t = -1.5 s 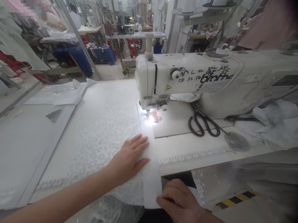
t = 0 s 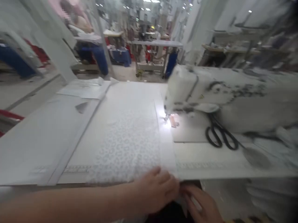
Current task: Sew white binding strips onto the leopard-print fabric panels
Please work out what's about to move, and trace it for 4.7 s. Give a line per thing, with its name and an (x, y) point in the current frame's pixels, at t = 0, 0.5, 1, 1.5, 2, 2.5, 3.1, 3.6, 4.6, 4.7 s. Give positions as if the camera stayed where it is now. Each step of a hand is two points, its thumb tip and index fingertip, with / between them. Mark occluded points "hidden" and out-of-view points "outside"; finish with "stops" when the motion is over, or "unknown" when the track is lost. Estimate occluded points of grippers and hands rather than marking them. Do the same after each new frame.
leopard-print fabric panel: (130, 146) (143, 138) (145, 134) (150, 136) (149, 136) (148, 136) (146, 141) (138, 128) (141, 105) (140, 103)
white binding strip: (166, 146) (173, 151) (175, 147) (178, 149) (178, 149) (176, 149) (178, 152) (171, 142) (162, 109) (161, 107)
left hand: (170, 196)/(178, 186) (175, 203)/(186, 204) (178, 202)/(191, 204) (187, 211)/(197, 213) (187, 213)/(196, 212) (185, 215)/(192, 211) (185, 211)/(190, 216) (164, 151)/(166, 139) (163, 133)/(168, 128) (163, 130)/(168, 124)
right hand: (188, 199)/(182, 193) (185, 199)/(183, 198) (192, 205)/(188, 195) (195, 215)/(196, 221) (196, 215)/(198, 222) (195, 214)/(196, 218) (197, 215)/(191, 214) (184, 188)/(180, 193) (175, 130)/(170, 134) (174, 128)/(169, 130)

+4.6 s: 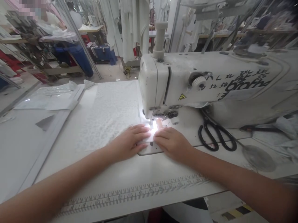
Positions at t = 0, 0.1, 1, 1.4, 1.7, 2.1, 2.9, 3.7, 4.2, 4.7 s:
leopard-print fabric panel: (114, 115) (113, 113) (99, 160) (107, 182) (108, 174) (109, 172) (111, 173) (110, 175) (112, 174) (110, 171)
white binding strip: (142, 115) (142, 113) (121, 128) (92, 142) (95, 139) (97, 138) (97, 137) (96, 138) (96, 134) (94, 132)
right hand: (160, 139)/(155, 144) (159, 138)/(154, 139) (164, 139)/(160, 129) (157, 156)/(154, 139) (156, 149)/(154, 134) (156, 148)/(154, 134) (157, 151)/(154, 134) (161, 149)/(156, 136) (158, 151)/(155, 133) (188, 134)/(185, 128)

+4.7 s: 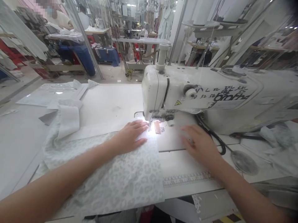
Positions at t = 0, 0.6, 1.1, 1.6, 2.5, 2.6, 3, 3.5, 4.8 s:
leopard-print fabric panel: (109, 166) (113, 168) (63, 207) outside (51, 219) (50, 220) (50, 220) outside outside
white binding strip: (98, 129) (98, 131) (70, 171) (76, 197) (92, 181) (91, 181) (90, 182) (91, 182) (93, 198)
black scissors: (210, 135) (206, 136) outside outside outside outside outside outside (203, 134)
left hand: (146, 139)/(151, 129) (145, 119)/(143, 118) (149, 188)/(148, 187) outside outside/(136, 218) outside/(137, 218) outside (135, 216)/(135, 213) outside
right hand: (183, 137)/(181, 131) (208, 143)/(212, 142) outside outside outside outside outside outside outside

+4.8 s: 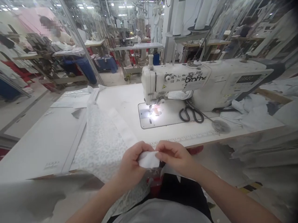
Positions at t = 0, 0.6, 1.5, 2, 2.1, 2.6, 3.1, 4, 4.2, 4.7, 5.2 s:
leopard-print fabric panel: (101, 149) (102, 150) (134, 206) outside outside outside hidden hidden hidden hidden hidden
white binding strip: (124, 129) (123, 137) (135, 214) hidden hidden hidden hidden hidden hidden hidden hidden
leopard-print fabric panel: hidden hidden hidden hidden hidden (91, 180) (130, 162) (132, 137) (131, 136) (129, 138) (129, 138)
white binding strip: (185, 172) (185, 172) (185, 172) (185, 172) (185, 172) (185, 172) (185, 172) (185, 172) (185, 172) (176, 176) (151, 152)
left hand: (154, 159)/(153, 157) (147, 161)/(147, 156) (105, 204)/(104, 195) (110, 195)/(110, 194) (108, 196)/(109, 196) (70, 137)/(73, 130) (127, 135)/(131, 130) (131, 127)/(128, 118) (130, 123)/(128, 114) (147, 172)/(151, 168) (155, 142)/(159, 139)
right hand: (155, 154)/(158, 159) (154, 165)/(155, 174) (174, 181)/(174, 183) (128, 188)/(123, 192) (123, 193)/(121, 197) (135, 174)/(139, 177) (154, 199)/(147, 187) (157, 167)/(156, 168) (158, 163)/(158, 165) (173, 169)/(175, 173) (160, 182)/(159, 177)

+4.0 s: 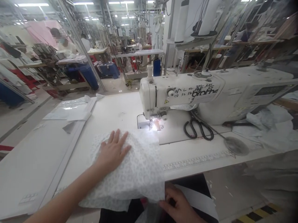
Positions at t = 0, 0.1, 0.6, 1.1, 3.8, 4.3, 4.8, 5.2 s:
leopard-print fabric panel: (128, 168) (127, 165) (124, 170) (124, 170) (121, 163) (123, 159) (123, 160) (124, 156)
white binding strip: (198, 199) (198, 199) (184, 208) (153, 177) (154, 169) (155, 165) (156, 166) (153, 160)
left hand: (129, 145)/(127, 133) (128, 140)/(126, 129) (147, 222)/(153, 210) (158, 179)/(162, 170) (152, 140)/(154, 132) (152, 139)/(153, 130) (152, 142)/(153, 132) (145, 142)/(142, 130)
right hand: (160, 202)/(159, 204) (161, 196)/(161, 199) (181, 206)/(184, 212) outside/(163, 222) (161, 198)/(163, 207) unknown

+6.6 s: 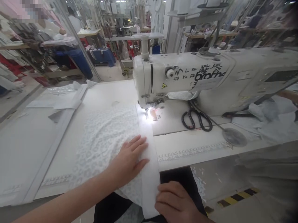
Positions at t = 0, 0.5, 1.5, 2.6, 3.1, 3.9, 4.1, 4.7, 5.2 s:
leopard-print fabric panel: (109, 155) (112, 140) (116, 134) (117, 134) (117, 133) (113, 132) (115, 129) (117, 120) (117, 111)
white binding strip: (150, 164) (146, 146) (147, 143) (151, 147) (150, 144) (145, 140) (144, 130) (142, 119) (140, 110)
left hand: (147, 158)/(149, 144) (144, 131)/(145, 121) (137, 190)/(152, 178) (150, 195)/(160, 189) (155, 194)/(160, 194) (143, 151)/(146, 136) (143, 143)/(145, 131) (141, 125)/(143, 117) (139, 122)/(144, 121)
right hand: (160, 203)/(154, 207) (155, 153)/(153, 161) (156, 186)/(154, 185) (164, 189)/(161, 202) (166, 191)/(159, 189) (159, 171)/(152, 179) (157, 156)/(151, 163) (148, 127)/(149, 133) (150, 125)/(146, 127)

